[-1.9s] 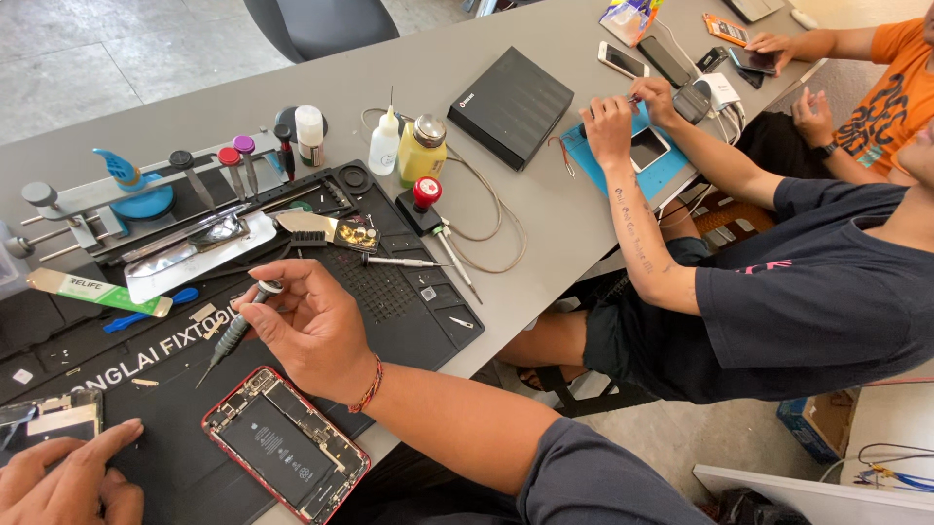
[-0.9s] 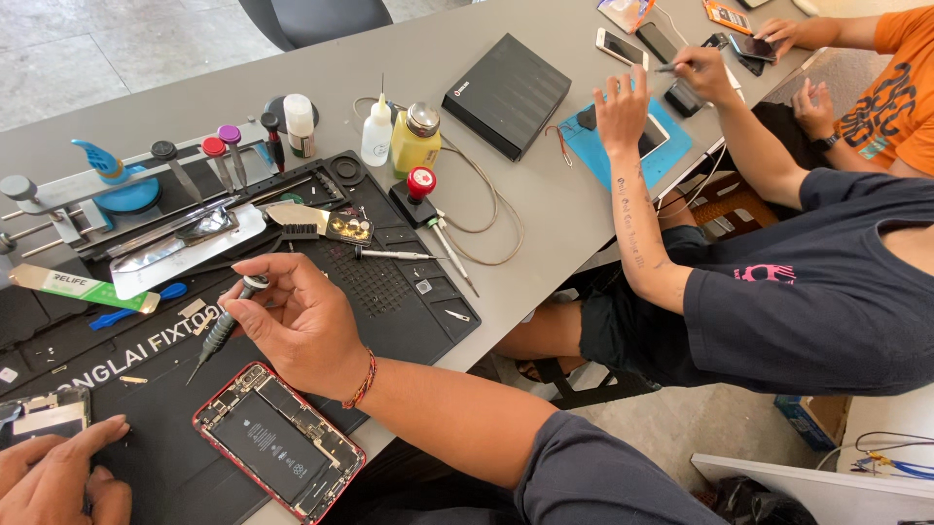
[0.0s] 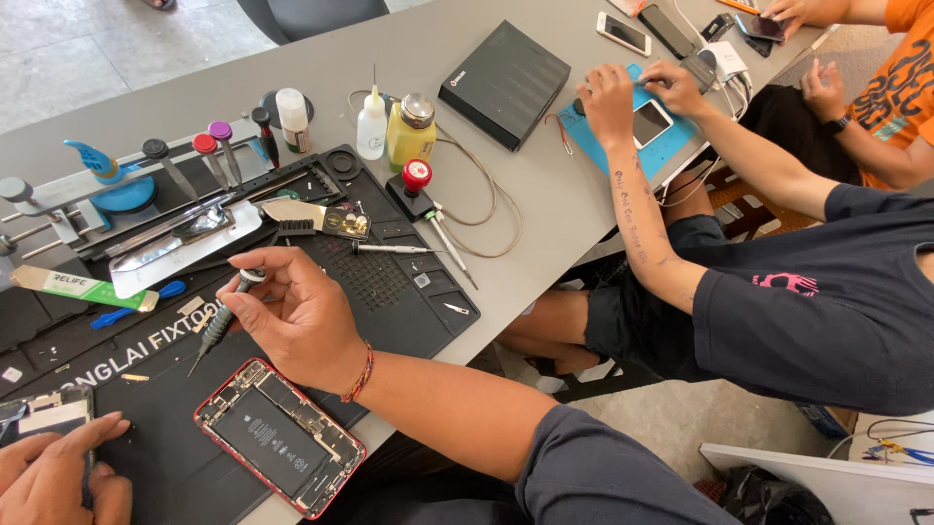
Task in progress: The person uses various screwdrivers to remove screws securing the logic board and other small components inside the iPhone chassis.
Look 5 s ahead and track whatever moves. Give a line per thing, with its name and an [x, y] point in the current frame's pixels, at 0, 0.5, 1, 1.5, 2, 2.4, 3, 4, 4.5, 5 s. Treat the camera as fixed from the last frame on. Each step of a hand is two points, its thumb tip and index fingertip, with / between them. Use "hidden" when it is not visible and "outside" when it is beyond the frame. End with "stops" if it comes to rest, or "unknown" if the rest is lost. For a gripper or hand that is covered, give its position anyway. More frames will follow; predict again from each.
gray precision screwdriver with silver cap: [220, 322] [213, 324] [249, 302] [248, 307] [271, 287] [280, 292] [276, 286] [358, 381] [351, 369] [355, 358]
left hand: [104, 462]/[115, 412] [87, 481]/[104, 416] [83, 479]/[88, 431] [66, 483]/[98, 426] [30, 516]/[65, 477] [26, 516]/[58, 475] [30, 518]/[53, 475] [62, 490]/[82, 457] [179, 486]/[168, 444] [215, 454]/[195, 427]
right hand: [233, 301]/[236, 267] [225, 298]/[229, 270] [264, 275]/[278, 246] [256, 277]/[263, 247] [296, 255]/[255, 268] [273, 278]/[305, 310] [280, 269]/[285, 305] [318, 368]/[328, 363] [319, 351]/[323, 350] [322, 340]/[327, 343]

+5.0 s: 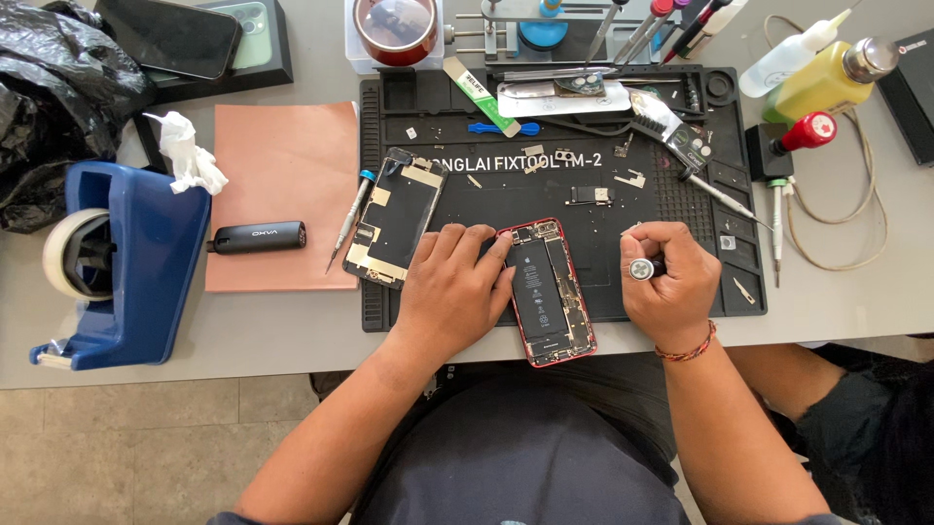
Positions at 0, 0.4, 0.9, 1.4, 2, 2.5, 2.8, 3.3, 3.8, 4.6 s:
gray precision screwdriver with silver cap: [648, 267] [604, 252] [526, 236] [527, 263] [529, 266] [525, 229] [514, 229] [494, 221] [532, 194] [561, 196]
left hand: [510, 267]/[507, 239] [510, 272]/[508, 261] [506, 271]/[503, 262] [508, 271]/[504, 263] [507, 272]/[501, 262] [517, 292]/[510, 287] [536, 294]/[528, 284] [527, 298]/[523, 289] [502, 250]/[486, 227] [518, 225]/[513, 226]
right hand: [630, 234]/[631, 239] [577, 225]/[575, 220] [531, 234]/[513, 221] [523, 237]/[514, 238] [518, 238]/[512, 240] [519, 199]/[510, 204] [528, 218]/[509, 216] [512, 219]/[496, 206] [519, 210]/[526, 191] [517, 219]/[525, 207]

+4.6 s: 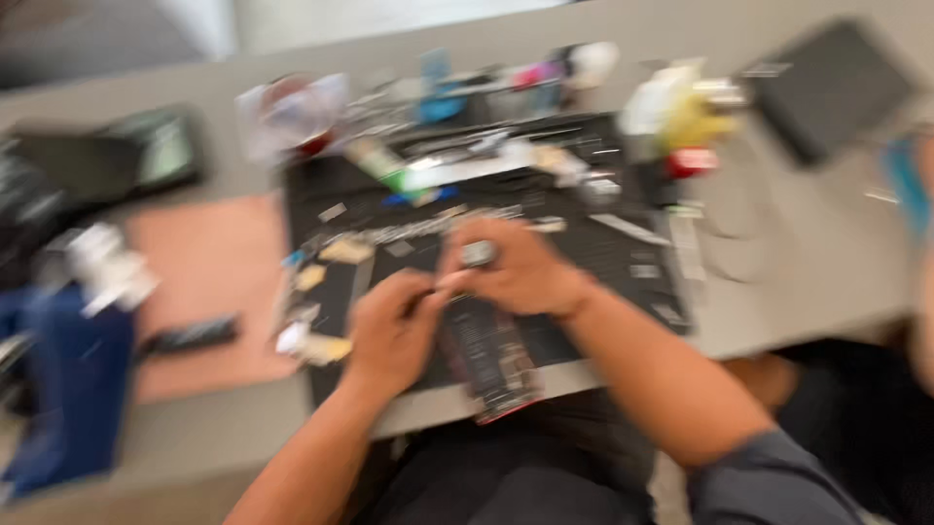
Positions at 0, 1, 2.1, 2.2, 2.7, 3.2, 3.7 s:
gray precision screwdriver with silver cap: [476, 258] [403, 230] [410, 235] [477, 238] [559, 299] stops
left hand: [442, 289]/[438, 290] [475, 379]/[457, 377] [455, 364]/[436, 364] [435, 376]/[423, 377] [461, 353]/[453, 332] [447, 341]/[443, 331] [441, 342]/[436, 327]
right hand: [435, 287]/[445, 272] [390, 253]/[386, 232] [396, 239]/[382, 227] [450, 238]/[446, 233] [549, 278]/[544, 276] stops

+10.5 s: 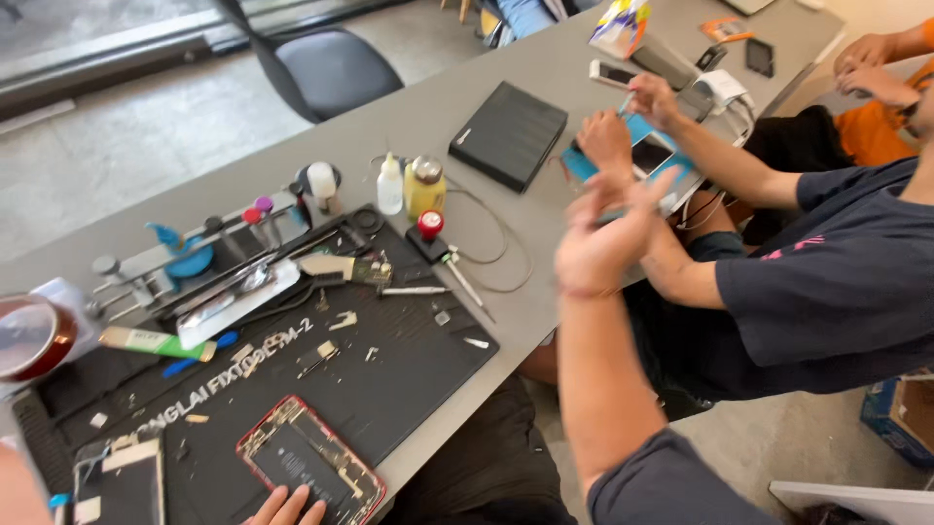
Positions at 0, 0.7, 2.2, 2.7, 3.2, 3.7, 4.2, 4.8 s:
gray precision screwdriver with silver cap: [354, 387] [317, 383] [237, 422] [256, 415] [250, 430] [244, 446] [237, 464] [237, 458]
open red iPhone chassis: [305, 468] [294, 482] [310, 500] stops
right hand: [652, 184]/[605, 195] [295, 398]/[298, 391] [230, 445]/[206, 403] [248, 442]/[220, 414] [203, 482]/[160, 456] [200, 489]/[153, 460] [199, 490]/[148, 466] [197, 484]/[151, 459]

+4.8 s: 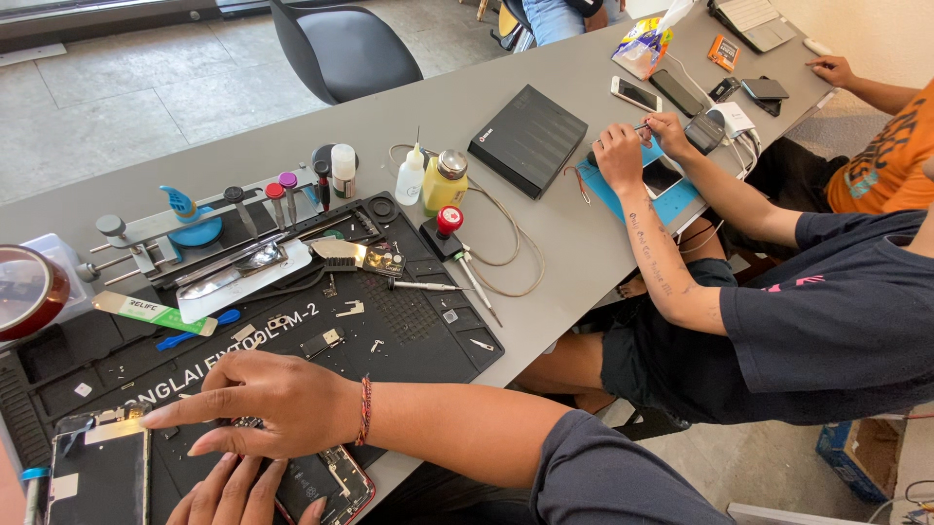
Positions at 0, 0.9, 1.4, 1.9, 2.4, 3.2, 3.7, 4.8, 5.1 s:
gray precision screwdriver with silver cap: [248, 423] hidden hidden hidden hidden hidden [216, 421] [208, 398] [189, 423]
left hand: [321, 498]/[282, 453] [322, 495]/[282, 450] [324, 497]/[281, 448] [322, 495]/[280, 447] [318, 485]/[282, 451] [310, 498]/[272, 463] [293, 513]/[263, 478] outside/[166, 512] outside/[156, 521]
right hand: [204, 445]/[163, 414] [205, 446]/[165, 417] [206, 446]/[164, 419] [203, 446]/[164, 421] [206, 423]/[168, 421] [184, 432]/[122, 465] [184, 449]/[144, 439] [214, 380]/[193, 350] [194, 403]/[175, 372]

